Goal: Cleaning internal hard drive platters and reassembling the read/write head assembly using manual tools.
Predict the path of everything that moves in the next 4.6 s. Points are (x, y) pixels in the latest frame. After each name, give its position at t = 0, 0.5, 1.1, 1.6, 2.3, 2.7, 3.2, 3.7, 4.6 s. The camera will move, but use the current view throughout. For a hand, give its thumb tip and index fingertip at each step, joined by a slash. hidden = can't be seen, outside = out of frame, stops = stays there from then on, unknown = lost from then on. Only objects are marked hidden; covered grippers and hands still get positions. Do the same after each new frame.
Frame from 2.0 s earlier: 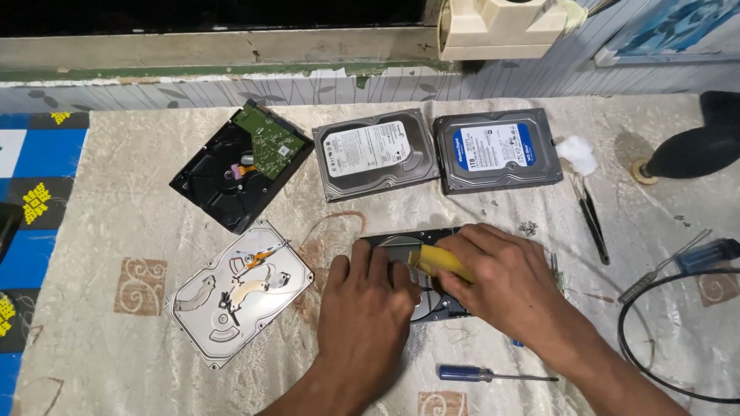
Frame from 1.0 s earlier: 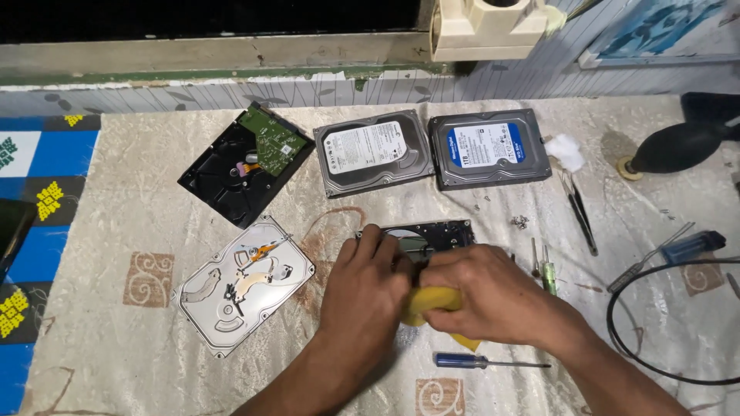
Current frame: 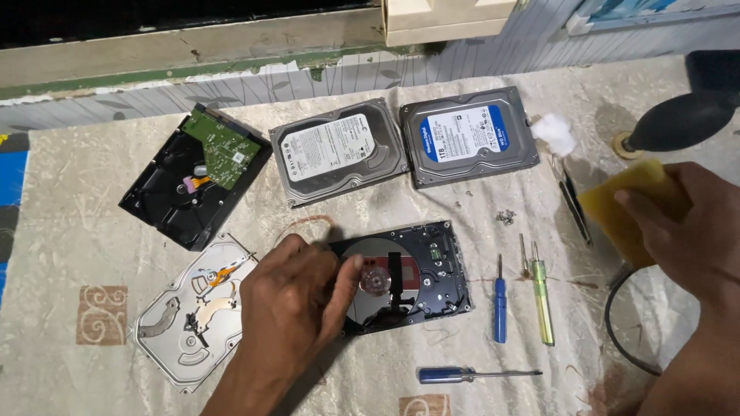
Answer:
open hard drive with exposed platter: (399, 277) (405, 277) (403, 276) (392, 278) (392, 278) (392, 278) (392, 278) (393, 278) (384, 279)
screwdriver with translucent dark blue handle: (467, 374) (467, 374) (467, 374) (438, 373) (440, 366) (437, 375) (419, 380) (440, 383) (440, 383)
left hand: (357, 260)/(340, 293) (362, 265)/(356, 242) (360, 259)/(362, 241) (301, 253)/(289, 258) (202, 295)/(203, 272) (262, 311)/(260, 286) (224, 306)/(201, 245) (355, 353)/(325, 237) (322, 325)/(321, 231)
right hand: (623, 192)/(653, 179) (619, 199)/(668, 180) (640, 182)/(666, 160) (432, 402)/(435, 370) (439, 371)/(452, 364) (434, 389)/(442, 366) (413, 394)/(423, 372) (443, 327)/(434, 220) (432, 356)/(418, 243)

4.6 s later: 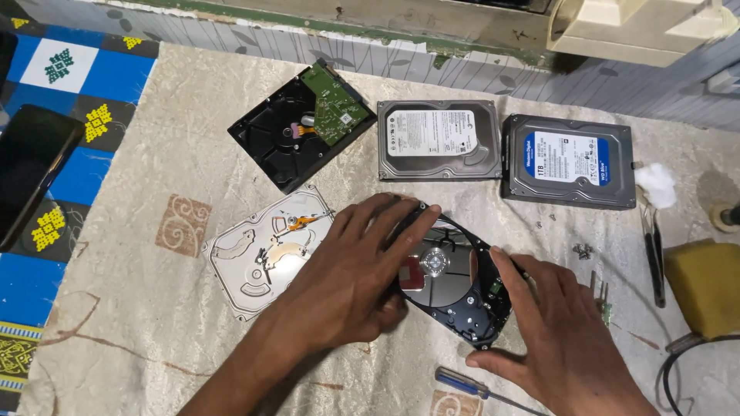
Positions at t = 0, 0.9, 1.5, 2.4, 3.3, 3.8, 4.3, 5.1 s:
read/write head assembly with orange ribbon: (298, 223) (298, 216) (306, 214) (461, 284) (472, 311) (471, 318) (472, 306) (476, 297)
left hand: (393, 299)/(433, 210) (295, 229)/(300, 203) (304, 246)/(302, 207) (469, 300)/(467, 245) (479, 348)/(494, 269) (473, 359)/(498, 272) (472, 333)/(478, 261) (480, 321)/(484, 245)
right hand: (473, 363)/(496, 251) (508, 294)/(524, 250) (514, 291)/(528, 255) (469, 314)/(475, 288) (487, 319)/(475, 311) (487, 324)/(475, 311) (481, 329)/(477, 298) (481, 325)/(488, 285)

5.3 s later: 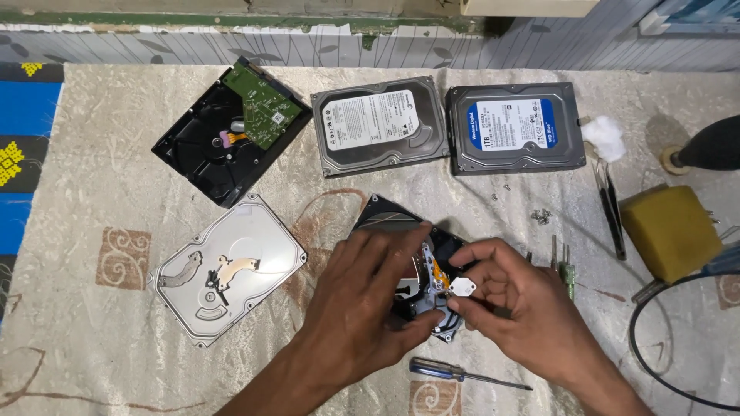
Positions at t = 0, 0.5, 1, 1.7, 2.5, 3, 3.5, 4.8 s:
read/write head assembly with orange ribbon: (438, 280) (432, 304) (445, 286) (436, 282) (435, 278) (437, 278) (445, 285) (441, 279)
left hand: (443, 310)/(428, 226) (412, 274)/(400, 280) (400, 265)/(390, 252) (387, 291)/(421, 257) (376, 256)/(399, 237) (401, 278)/(412, 258) (430, 281)/(450, 254) (414, 265)/(417, 255)
right hand: (450, 309)/(452, 269) (451, 327)/(447, 286) (466, 310)/(463, 273) (455, 297)/(444, 266) (456, 301)/(446, 263) (455, 304)/(447, 260) (454, 296)/(452, 261) (459, 307)/(448, 259)

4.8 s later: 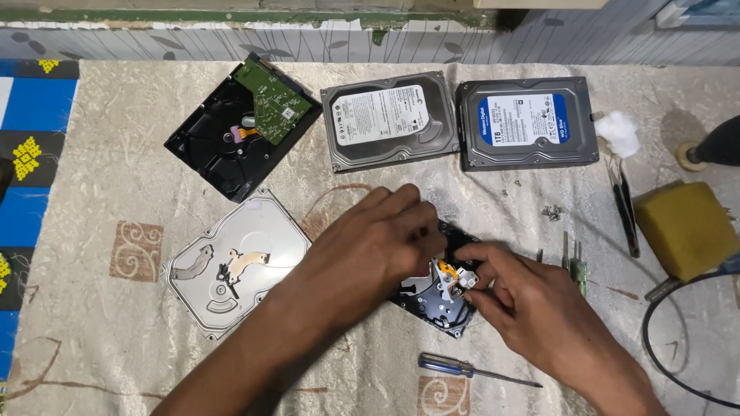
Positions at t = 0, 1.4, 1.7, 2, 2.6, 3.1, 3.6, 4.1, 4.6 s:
read/write head assembly with orange ribbon: (450, 275) (446, 284) (446, 283) (445, 286) (445, 287) (447, 292) (452, 289) stops
left hand: (423, 261)/(425, 250) (426, 281)/(434, 266) (424, 278)/(432, 266) (418, 275)/(441, 267) (435, 300)/(443, 268) (432, 309)/(438, 270) (436, 284)/(436, 273) (439, 276)/(436, 275) (443, 288)/(439, 275)
right hand: (467, 304)/(457, 255) (462, 307)/(454, 265) (463, 305)/(455, 266) (463, 308)/(452, 269) (461, 303)/(456, 267) (468, 300)/(464, 271) (472, 288)/(464, 260) stops

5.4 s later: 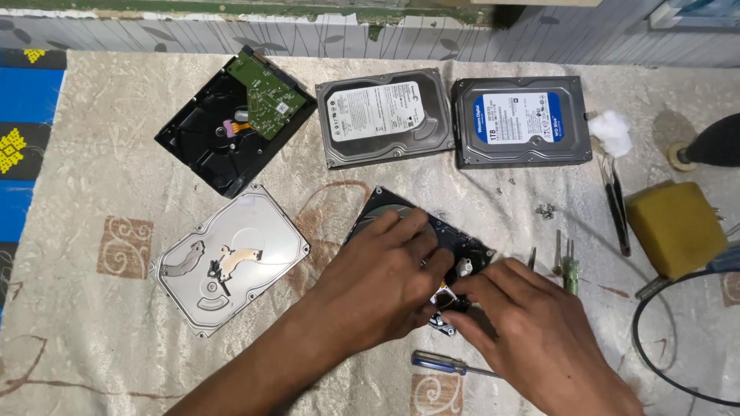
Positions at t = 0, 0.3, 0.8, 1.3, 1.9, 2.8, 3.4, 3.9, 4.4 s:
screwdriver with translucent dark blue handle: (460, 367) (460, 367) (460, 367) (460, 367) (460, 367) (460, 367) (452, 367) (514, 303) (483, 289)
right hand: (445, 315)/(459, 294) (432, 313)/(461, 291) (447, 308)/(453, 282) (445, 303)/(451, 280) (447, 305)/(454, 282) (595, 271)/(598, 265) (438, 375)/(445, 355) (504, 328)/(527, 286) (491, 301)/(486, 272)

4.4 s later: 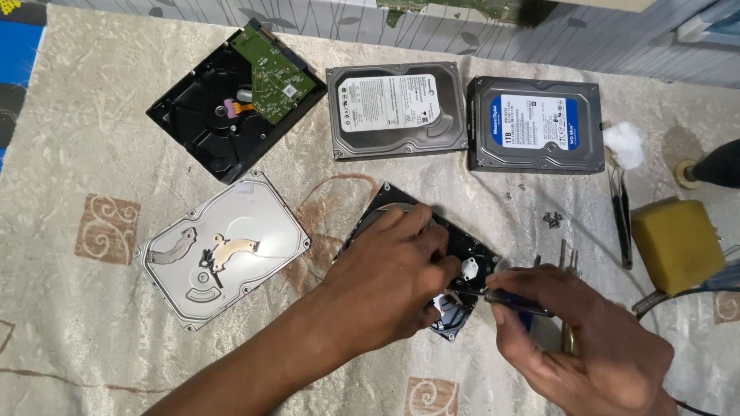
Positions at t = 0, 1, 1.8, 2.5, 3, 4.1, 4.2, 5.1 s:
screwdriver with translucent dark blue handle: (491, 296) (470, 313) (482, 310) (474, 311) (463, 307) (462, 305) (462, 306) (478, 309)
left hand: (431, 316)/(448, 266) (434, 317)/(441, 273) (433, 317)/(445, 273) (435, 317)/(441, 277) (436, 321)/(442, 278) (434, 307)/(442, 277) (434, 310)/(443, 280) (433, 303)/(437, 281)
right hand: (500, 309)/(497, 279) (478, 338)/(469, 296) (448, 342)/(500, 286) (447, 333)/(536, 336) (481, 344)/(480, 312) (476, 358)/(469, 318) (479, 368)/(468, 320) (476, 342)/(494, 312)

